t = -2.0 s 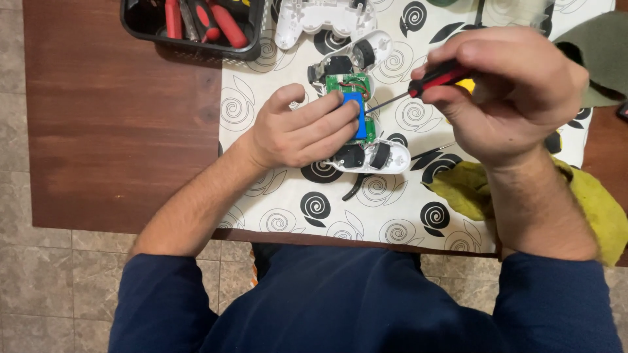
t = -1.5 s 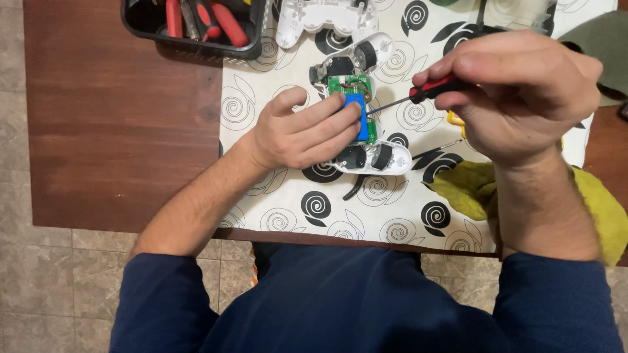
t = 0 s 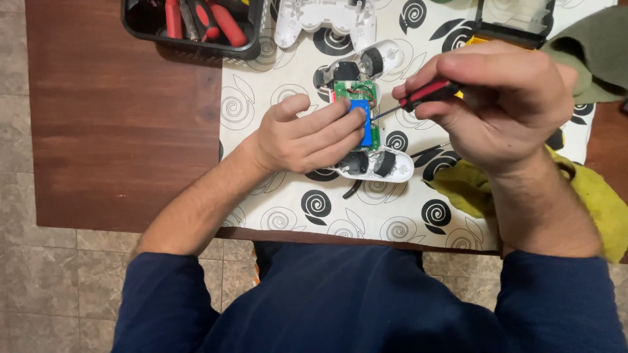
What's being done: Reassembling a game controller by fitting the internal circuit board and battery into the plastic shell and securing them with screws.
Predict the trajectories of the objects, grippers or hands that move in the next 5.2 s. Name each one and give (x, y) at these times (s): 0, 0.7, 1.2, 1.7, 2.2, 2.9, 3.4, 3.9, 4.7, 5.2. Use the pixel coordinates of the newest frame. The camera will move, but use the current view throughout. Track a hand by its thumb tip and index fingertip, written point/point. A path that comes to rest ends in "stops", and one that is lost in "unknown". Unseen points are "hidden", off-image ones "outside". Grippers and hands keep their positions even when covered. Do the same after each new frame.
open white game controller with circuit board and blue battery: (359, 116) (352, 115) (345, 109) (348, 110) (350, 106) (341, 99) (338, 93) stops
red and black screwdriver: (424, 95) (473, 87) (464, 78) (455, 70) (464, 77) (446, 70) (447, 68) (448, 66) (418, 65) (397, 72)
left hand: (351, 133)/(359, 131) (340, 121)/(348, 118) (330, 124)/(341, 110) (332, 124)/(336, 106) (343, 117)/(323, 72) (337, 108)/(350, 79) (336, 102)/(345, 75) (338, 97)/(338, 78) (342, 100)/(337, 86) (341, 98)/(339, 83)
right hand: (412, 109)/(452, 65) (484, 93)/(539, 48) (435, 67)/(395, 62) (365, 106)/(354, 87) (376, 103)/(358, 90) (366, 96)/(349, 88) (381, 107)/(362, 89) (439, 70)/(463, 44) (411, 70)/(439, 28) (397, 76)/(410, 41)

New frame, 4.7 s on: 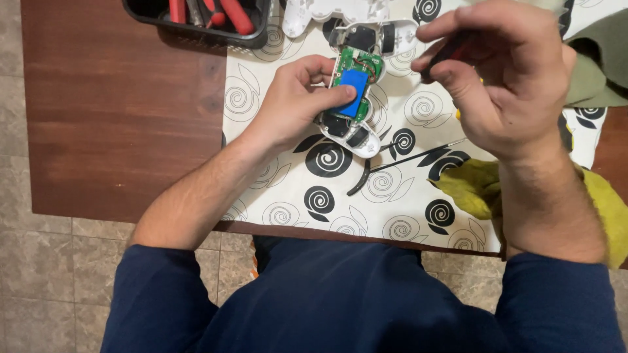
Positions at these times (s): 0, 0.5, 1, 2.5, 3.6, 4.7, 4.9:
red and black screwdriver: (442, 58) (419, 65) (411, 67) (412, 67) (399, 77) (394, 78) (392, 77)
left hand: (354, 92)/(349, 77) (352, 90)/(351, 74) (350, 92)/(346, 80) (352, 92)/(350, 74) (355, 88)/(347, 67) (350, 79)/(347, 74) (346, 77)/(340, 71)
right hand: (433, 64)/(467, 19) (418, 69)/(435, 32) (405, 71)/(419, 40) (405, 67)/(419, 36) (362, 85)/(371, 91) (358, 80)/(372, 87) (372, 81)/(361, 83)

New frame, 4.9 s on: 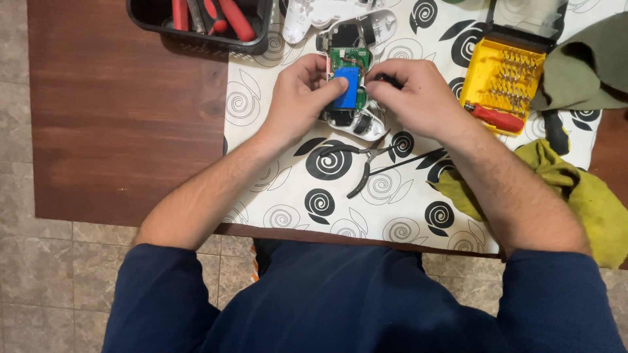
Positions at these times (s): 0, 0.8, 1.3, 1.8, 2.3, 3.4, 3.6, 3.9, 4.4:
open white game controller with circuit board and blue battery: (348, 81) (350, 88) (349, 88) (352, 91) (353, 93) (354, 93) (355, 93) (353, 89) (351, 89)
red and black screwdriver: (390, 80) (409, 62) (401, 67) (395, 73) (383, 84) (381, 93) (393, 89) (391, 90) (398, 86)
left hand: (345, 81)/(339, 75) (349, 88)/(346, 83) (347, 87)/(346, 82) (351, 91)/(345, 88) (349, 94)/(347, 87) (351, 95)/(345, 87) (351, 94)/(348, 89) (348, 91)/(347, 86) (345, 90)/(342, 83)
right hand: (370, 85)/(360, 87) (406, 57)/(411, 35) (396, 65)/(397, 46) (379, 89)/(394, 58) (375, 86)/(382, 71) (368, 106)/(379, 85) (382, 103)/(386, 77) (397, 100)/(382, 87) (382, 92)/(406, 74)

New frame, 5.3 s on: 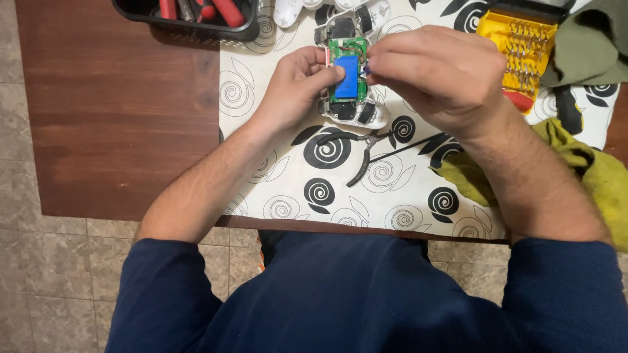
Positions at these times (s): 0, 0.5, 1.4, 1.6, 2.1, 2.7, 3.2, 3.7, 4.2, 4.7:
open white game controller with circuit board and blue battery: (347, 72) (349, 72) (347, 70) (348, 72) (344, 66) (349, 72) (341, 80) (340, 84) (339, 84) (336, 92)
red and black screwdriver: (370, 69) (374, 66) (368, 74) (360, 71) (400, 50) (476, 30) (438, 63) (402, 94) (430, 84) (450, 62)
left hand: (341, 71)/(340, 66) (344, 72)/(341, 66) (343, 71)/(334, 69) (343, 70)/(335, 69) (339, 64)/(337, 63) (340, 70)/(346, 77) (333, 70)/(350, 84) (330, 68)/(356, 89) (329, 67)/(359, 90) (328, 74)/(366, 100)
right hand: (368, 74)/(370, 63) (364, 72)/(384, 61) (371, 89)/(386, 82) (363, 76)/(354, 56) (370, 56)/(400, 36) (474, 12)/outside (370, 89)/(373, 63) (369, 100)/(372, 74) (378, 88)/(393, 57) (398, 63)/(411, 26)

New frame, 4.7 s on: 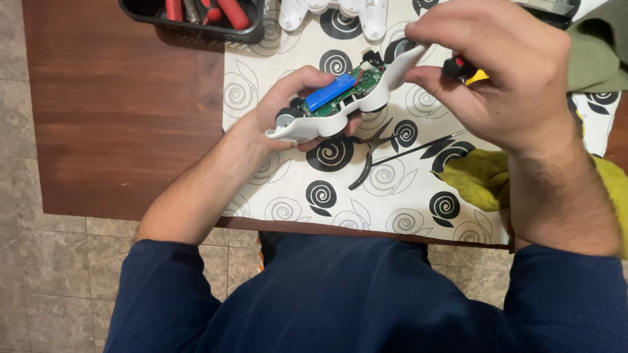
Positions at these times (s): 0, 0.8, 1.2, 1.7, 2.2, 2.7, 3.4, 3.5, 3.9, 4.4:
open white game controller with circuit board and blue battery: (339, 95) (352, 80) (348, 82) (334, 63) (372, 95) (374, 100) (374, 100) (375, 101) (374, 98) (371, 91)
red and black screwdriver: (454, 68) (509, 75) (501, 71) (459, 85) (554, 51) (468, 53) (464, 54) (463, 54) (463, 42) (446, 52)
left hand: (332, 78)/(369, 104) (309, 49)/(363, 52) (349, 111)/(355, 55) (340, 93)/(331, 33) (368, 122)/(374, 72) (369, 124)/(370, 76) (371, 123)/(371, 76) (371, 124)/(372, 77) (369, 119)/(370, 73) (367, 109)/(367, 67)
right hand: (402, 68)/(416, 31) (429, 88)/(451, 62) (429, 88)/(448, 56) (393, 94)/(408, 77) (496, 69)/(484, 47) (483, 42)/(487, 20) (478, 38)/(485, 22) (475, 37)/(481, 22) (503, 25)/outside (459, 27)/(461, 32)

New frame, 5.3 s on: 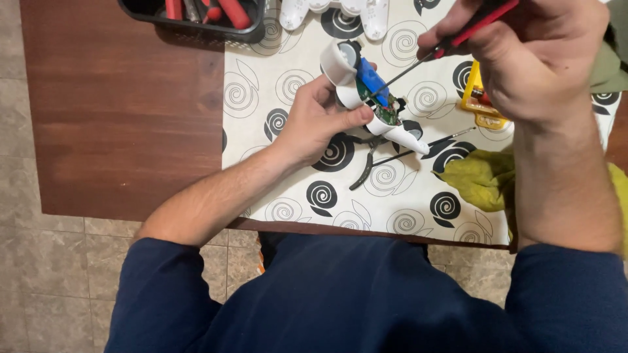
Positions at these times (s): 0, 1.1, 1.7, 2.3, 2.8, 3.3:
open white game controller with circuit board and blue battery: (371, 94) (368, 78) (355, 70) (353, 67) (357, 74) (372, 72)
red and black screwdriver: (449, 44) (506, 24) (485, 15) (464, 34) (437, 69) (440, 58)
left hand: (370, 112)/(368, 70) (364, 102)/(358, 60) (355, 96)/(355, 34) (356, 94)/(349, 29) (362, 98)/(355, 43) (342, 118)/(337, 36)
right hand: (472, 28)/(465, 20) outside (444, 29)/(451, 0) (416, 57)/(421, 22) (403, 104)/(401, 86) (410, 74)/(423, 85)

